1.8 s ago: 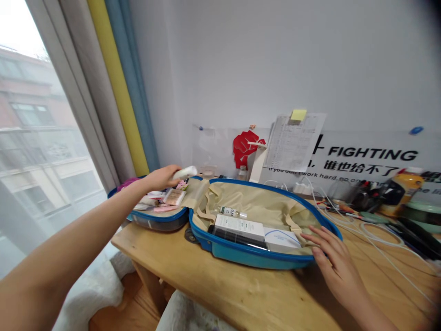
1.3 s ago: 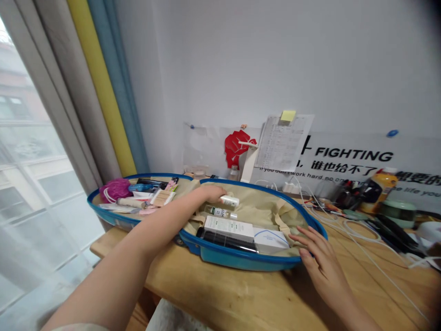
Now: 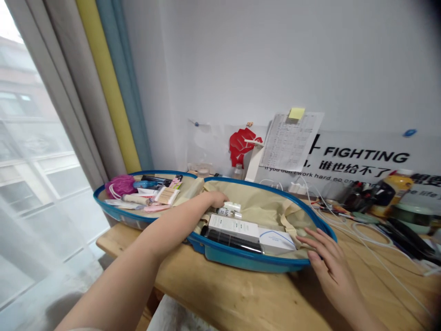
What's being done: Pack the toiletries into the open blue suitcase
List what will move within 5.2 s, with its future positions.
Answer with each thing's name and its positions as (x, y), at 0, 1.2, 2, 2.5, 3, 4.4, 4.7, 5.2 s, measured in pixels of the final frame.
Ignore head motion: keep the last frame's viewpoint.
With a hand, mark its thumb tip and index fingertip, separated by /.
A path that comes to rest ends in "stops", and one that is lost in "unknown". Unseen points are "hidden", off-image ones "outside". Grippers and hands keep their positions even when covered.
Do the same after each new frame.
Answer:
pack of cotton swabs: (166, 196) hidden (264, 212) (282, 238) (284, 239) (277, 239) stops
small blue bottle: (145, 185) (145, 185) (145, 185) (145, 185) (145, 185) hidden (152, 181) (205, 185)

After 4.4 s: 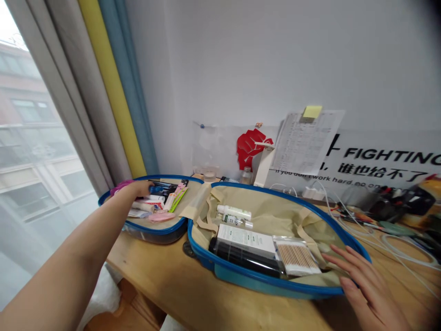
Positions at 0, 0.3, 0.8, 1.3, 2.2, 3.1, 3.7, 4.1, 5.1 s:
small blue bottle: hidden (157, 187) (213, 194) (278, 220) (291, 235) (283, 232) stops

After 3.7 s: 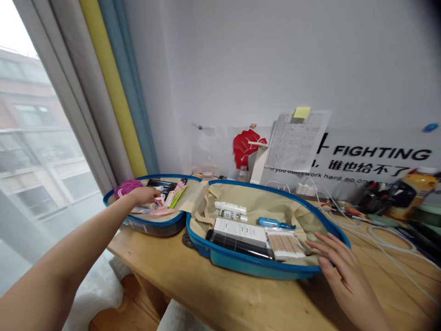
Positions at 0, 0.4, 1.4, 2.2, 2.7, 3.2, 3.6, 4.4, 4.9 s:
tiny clear vial: hidden hidden (166, 207) (217, 191) (257, 214) (255, 221) (253, 220) (245, 217) (244, 218)
left hand: (155, 200)/(159, 199) (155, 201)/(159, 198) (164, 211)/(165, 210) (223, 188)/(219, 191) (257, 216)/(261, 215) (254, 225)/(257, 225) (251, 223)/(256, 222) (250, 210)/(252, 208) (252, 208)/(252, 206)

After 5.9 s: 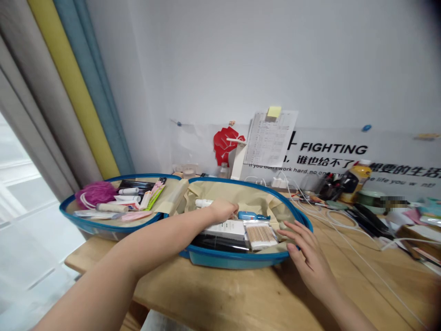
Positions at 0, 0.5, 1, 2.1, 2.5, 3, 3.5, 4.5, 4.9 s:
left hand: (233, 217)/(234, 214) (235, 218)/(234, 216) (235, 202)/(235, 204) (231, 199)/(233, 200) (231, 210)/(235, 210) (228, 218)/(231, 217) (228, 218)/(234, 215) (124, 204)/(128, 203) (128, 204)/(133, 203)

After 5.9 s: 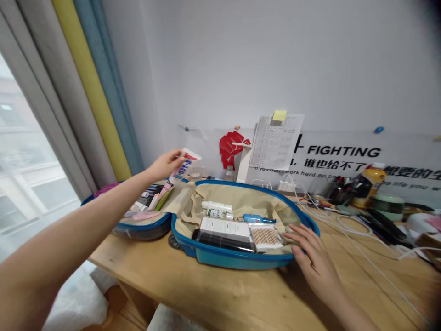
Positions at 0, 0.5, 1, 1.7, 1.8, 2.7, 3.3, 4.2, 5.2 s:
toothpaste tube: (184, 165) (256, 200) (259, 213) (254, 211) stops
small white and orange box: hidden (143, 205) (143, 205) (143, 205) (143, 205) (148, 201) (166, 181) (217, 200) (216, 200)
left hand: (185, 158)/(186, 159) (258, 197)/(261, 197) (261, 210)/(264, 207) (255, 204)/(259, 203) (251, 196)/(256, 198) (158, 202)/(146, 207) (166, 188)/(161, 185) (212, 199)/(215, 196) (127, 207)/(132, 202)

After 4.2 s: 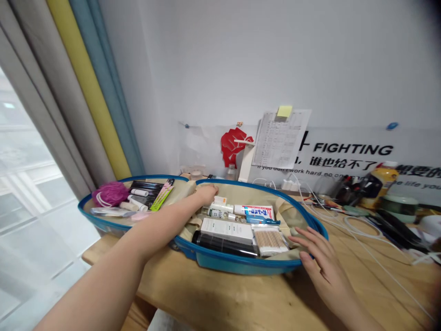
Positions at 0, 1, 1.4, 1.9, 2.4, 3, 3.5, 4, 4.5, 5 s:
cream cosmetic tube: (130, 207) (130, 207) (130, 207) (130, 198) (173, 174) (222, 212) (224, 215) (223, 215) (218, 215) (218, 215)
left hand: (213, 199)/(216, 196) (126, 207)/(131, 202) (127, 210)/(136, 205) (130, 200)/(132, 196) (174, 176)/(176, 170) (219, 214)/(219, 209) (220, 214)/(220, 214) (219, 211)/(221, 210) (146, 193)/(152, 192) (134, 209)/(143, 205)

